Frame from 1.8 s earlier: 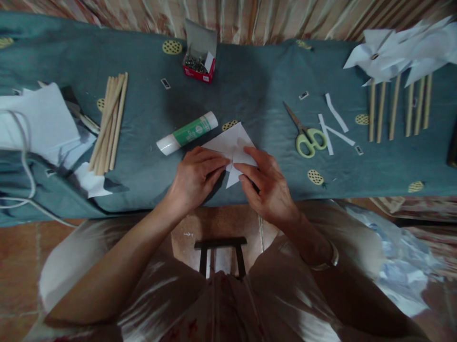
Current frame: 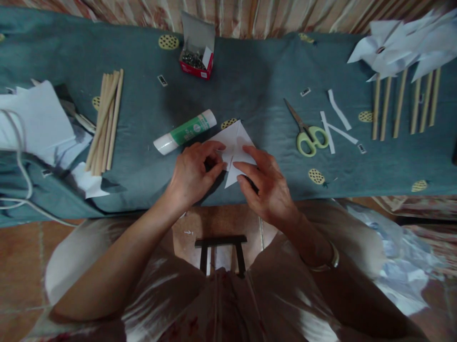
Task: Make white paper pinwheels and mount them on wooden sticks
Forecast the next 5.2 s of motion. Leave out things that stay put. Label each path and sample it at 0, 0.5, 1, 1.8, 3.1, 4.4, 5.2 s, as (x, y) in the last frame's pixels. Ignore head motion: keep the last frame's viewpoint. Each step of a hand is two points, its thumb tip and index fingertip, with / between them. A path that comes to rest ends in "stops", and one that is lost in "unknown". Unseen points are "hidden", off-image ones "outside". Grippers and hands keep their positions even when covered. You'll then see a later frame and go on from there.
white paper pinwheel: (233, 155) (232, 153) (230, 152) (230, 151) (232, 160) (237, 172) (239, 171)
left hand: (222, 163)/(225, 153) (225, 162)/(226, 150) (225, 162)/(226, 149) (231, 173)/(230, 167) (238, 188)/(231, 154) (222, 187)/(225, 185) (232, 196)/(242, 189)
right hand: (241, 177)/(231, 168) (244, 167)/(228, 155) (238, 168)/(225, 161) (238, 167)/(226, 154) (255, 167)/(244, 152) (248, 187)/(247, 185) (247, 178)/(243, 182)

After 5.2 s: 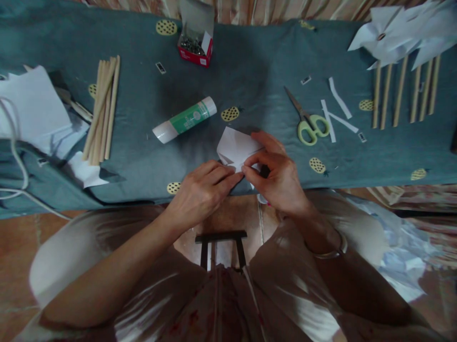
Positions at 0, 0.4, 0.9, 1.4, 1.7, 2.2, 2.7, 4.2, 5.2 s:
left hand: (233, 185)/(242, 178) (234, 183)/(240, 178) (234, 181)/(241, 176) (235, 180)/(242, 175) (236, 180)/(240, 175) (234, 180)/(240, 175) (234, 180)/(241, 173) (230, 180)/(231, 178) (230, 183)/(228, 185)
right hand: (247, 166)/(244, 170) (247, 167)/(245, 168) (247, 166)/(244, 169) (246, 165)/(241, 168) (245, 165)/(241, 167) (250, 171)/(236, 168) (255, 166)/(239, 155) (258, 180)/(247, 164) (251, 186)/(245, 184)

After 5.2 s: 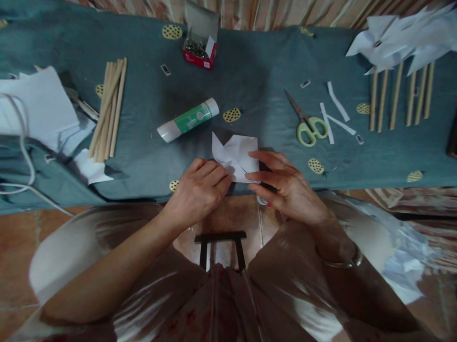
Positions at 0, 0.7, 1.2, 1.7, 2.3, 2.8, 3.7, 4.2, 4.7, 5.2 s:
left hand: (231, 182)/(229, 184) (228, 183)/(231, 182) (228, 186)/(230, 185) (232, 192)/(241, 183) (234, 191)/(241, 185) (234, 191)/(241, 183) (234, 187)/(243, 182) stops
right hand: (251, 185)/(245, 183) (259, 193)/(254, 176) (251, 182)/(245, 183) (243, 171)/(242, 174) (239, 171)/(241, 174) (244, 175)/(245, 178) (245, 177)/(245, 179) (243, 177)/(241, 173) (244, 177)/(238, 172) (246, 179)/(228, 170)

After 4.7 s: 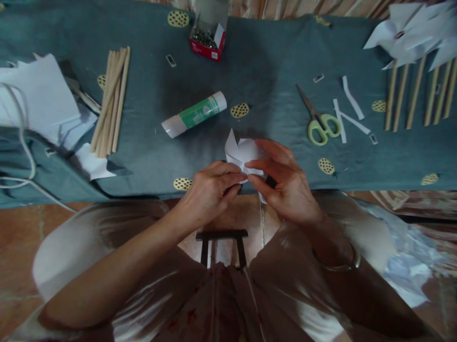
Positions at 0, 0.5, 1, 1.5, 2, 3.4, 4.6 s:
left hand: (238, 184)/(248, 180) (240, 185)/(247, 181) (243, 184)/(241, 183) (230, 171)/(235, 169) (246, 189)/(246, 180) (236, 188)/(240, 185) (247, 189)/(254, 183)
right hand: (251, 176)/(245, 170) (253, 178)/(235, 168) (251, 175)/(233, 169) (267, 168)/(254, 154) (266, 169)/(252, 158) (261, 183)/(257, 185) (258, 175)/(256, 178)

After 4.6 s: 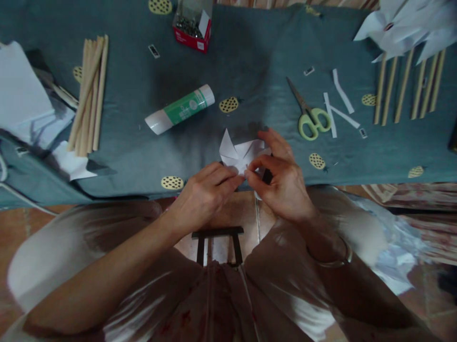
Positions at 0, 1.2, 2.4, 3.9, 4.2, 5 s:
white paper pinwheel: (240, 162) (239, 162) (239, 161) (240, 160) (236, 153) (236, 152)
left hand: (237, 187)/(245, 181) (237, 184)/(246, 179) (237, 181)/(243, 179) (233, 182)/(240, 178) (221, 170)/(230, 165) (224, 168)/(235, 163)
right hand: (249, 172)/(247, 175) (248, 170)/(245, 175) (248, 172)/(239, 169) (268, 163)/(249, 147) (261, 156)/(254, 141) (260, 142)/(257, 130)

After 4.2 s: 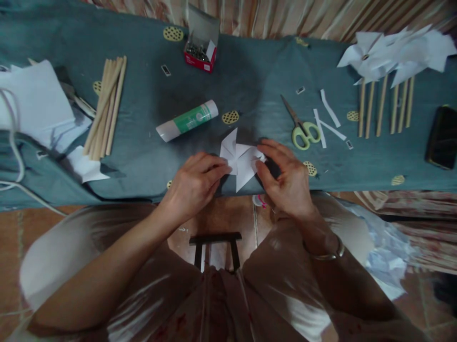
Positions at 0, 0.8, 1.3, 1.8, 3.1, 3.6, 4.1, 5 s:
white paper pinwheel: (237, 160) (237, 159) (236, 157) (237, 157) (240, 142) (236, 138) stops
left hand: (223, 175)/(231, 170) (226, 173)/(236, 168) (225, 170)/(234, 166) (228, 166)/(236, 164) (238, 153)/(240, 156) (231, 146)/(228, 151) (232, 148)/(228, 156) (236, 145)/(229, 158)
right hand: (260, 163)/(253, 150) (258, 151)/(256, 140) (258, 154)/(254, 143) (255, 152)/(251, 144) (242, 138)/(245, 140) (239, 142)/(244, 139) (239, 143)/(245, 140) (234, 146)/(243, 141)

